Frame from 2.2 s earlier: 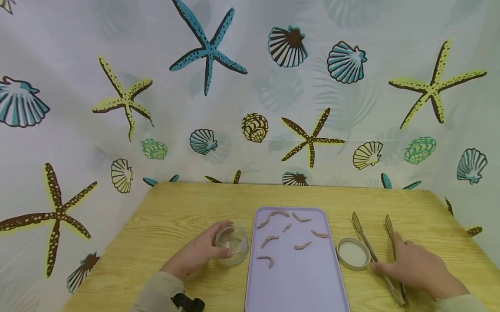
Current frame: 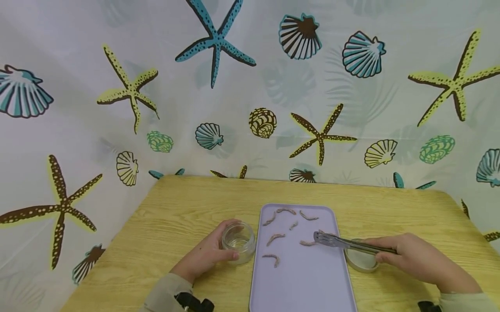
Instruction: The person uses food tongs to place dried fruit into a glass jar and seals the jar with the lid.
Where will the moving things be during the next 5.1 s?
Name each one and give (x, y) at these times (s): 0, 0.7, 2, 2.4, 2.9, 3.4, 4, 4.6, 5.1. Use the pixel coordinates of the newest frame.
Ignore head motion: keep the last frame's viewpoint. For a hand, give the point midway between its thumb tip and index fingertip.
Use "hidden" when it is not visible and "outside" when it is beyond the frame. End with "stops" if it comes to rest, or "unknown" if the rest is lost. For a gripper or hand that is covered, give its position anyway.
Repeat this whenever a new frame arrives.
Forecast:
metal food tongs: (358, 246) (347, 229) (291, 232) (298, 236) (304, 243) (301, 253) (302, 257) (304, 258) (306, 245)
dried fruit strip: (309, 244) (299, 220) hidden hidden hidden hidden hidden hidden hidden
dried fruit strip: (273, 257) (273, 257) (273, 257) (273, 257) (273, 257) (273, 257) (273, 257) (278, 260) (280, 246)
right hand: (342, 241) (335, 228) (285, 230) (293, 232) (298, 237) (296, 244) (295, 247) (297, 248) (300, 240)

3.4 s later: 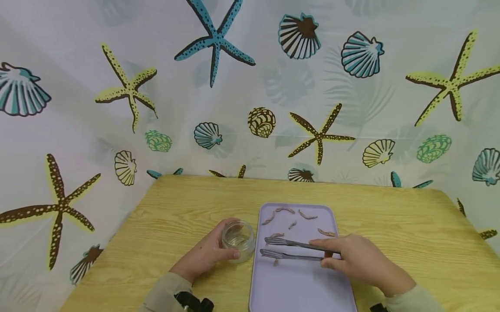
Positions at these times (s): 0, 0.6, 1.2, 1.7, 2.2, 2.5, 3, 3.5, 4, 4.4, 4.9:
metal food tongs: (301, 251) (301, 256) (303, 256) (306, 244) (292, 232) (280, 228) (273, 228) (283, 229) (299, 230) (307, 232) (306, 238)
dried fruit strip: (275, 261) (275, 261) (277, 259) (280, 245) (267, 231) (253, 228) hidden hidden hidden hidden hidden
right hand: (296, 243) (294, 246) (297, 247) (299, 239) (288, 228) (277, 225) (270, 224) (278, 226) (292, 226) (299, 227) (299, 231)

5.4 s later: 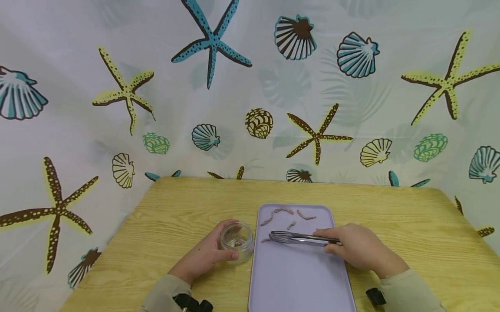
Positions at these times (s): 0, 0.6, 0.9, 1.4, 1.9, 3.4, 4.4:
metal food tongs: (306, 239) (305, 230) (300, 230) (286, 231) (275, 232) (314, 226) (322, 228)
dried fruit strip: (270, 239) (266, 225) (260, 225) (247, 227) hidden hidden hidden
right hand: (299, 232) (297, 227) (292, 227) (282, 228) (272, 228) (305, 224) (311, 224)

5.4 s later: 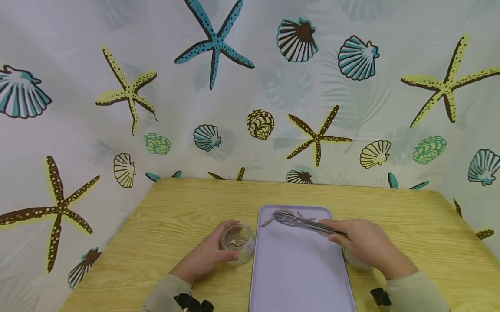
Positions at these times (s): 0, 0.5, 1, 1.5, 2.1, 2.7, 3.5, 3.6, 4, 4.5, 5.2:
metal food tongs: (312, 225) (295, 230) (282, 239) (286, 235) (308, 226) (329, 228) (352, 236) (353, 236) (353, 236) (357, 238) (351, 235)
right hand: (303, 223) (291, 228) (278, 236) (283, 232) (300, 224) (319, 226) (339, 235) (340, 235) (340, 234) (344, 236) (339, 233)

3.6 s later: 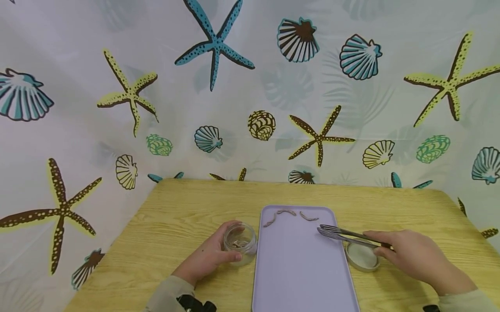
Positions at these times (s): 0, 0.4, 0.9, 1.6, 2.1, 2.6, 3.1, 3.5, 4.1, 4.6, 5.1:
metal food tongs: (355, 237) (356, 237) (359, 239) (354, 236) (330, 230) (301, 227) (281, 230) (284, 231) (304, 222) (326, 218) (333, 222)
dried fruit strip: (327, 234) (328, 233) (331, 234) (325, 229) (301, 224) (271, 224) (251, 227) hidden hidden hidden hidden
right hand: (342, 236) (343, 235) (347, 237) (342, 234) (322, 229) (295, 225) (279, 226) (280, 228) (297, 221) (313, 217) (319, 219)

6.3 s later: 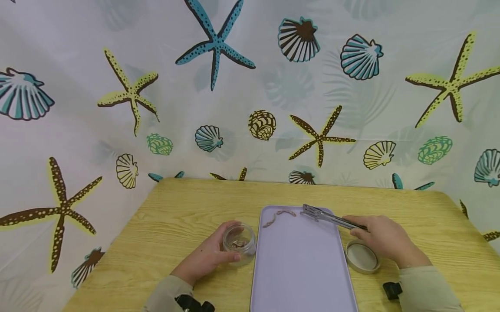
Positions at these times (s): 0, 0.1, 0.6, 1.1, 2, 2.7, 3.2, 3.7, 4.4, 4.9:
metal food tongs: (337, 220) (337, 219) (328, 217) (311, 222) (275, 230) (280, 228) (295, 223) (312, 219) stops
dried fruit strip: (313, 217) (312, 214) (302, 213) (284, 219) (248, 233) hidden hidden hidden hidden hidden
right hand: (323, 218) (323, 217) (316, 215) (303, 221) (273, 226) (275, 225) (288, 221) (301, 216) stops

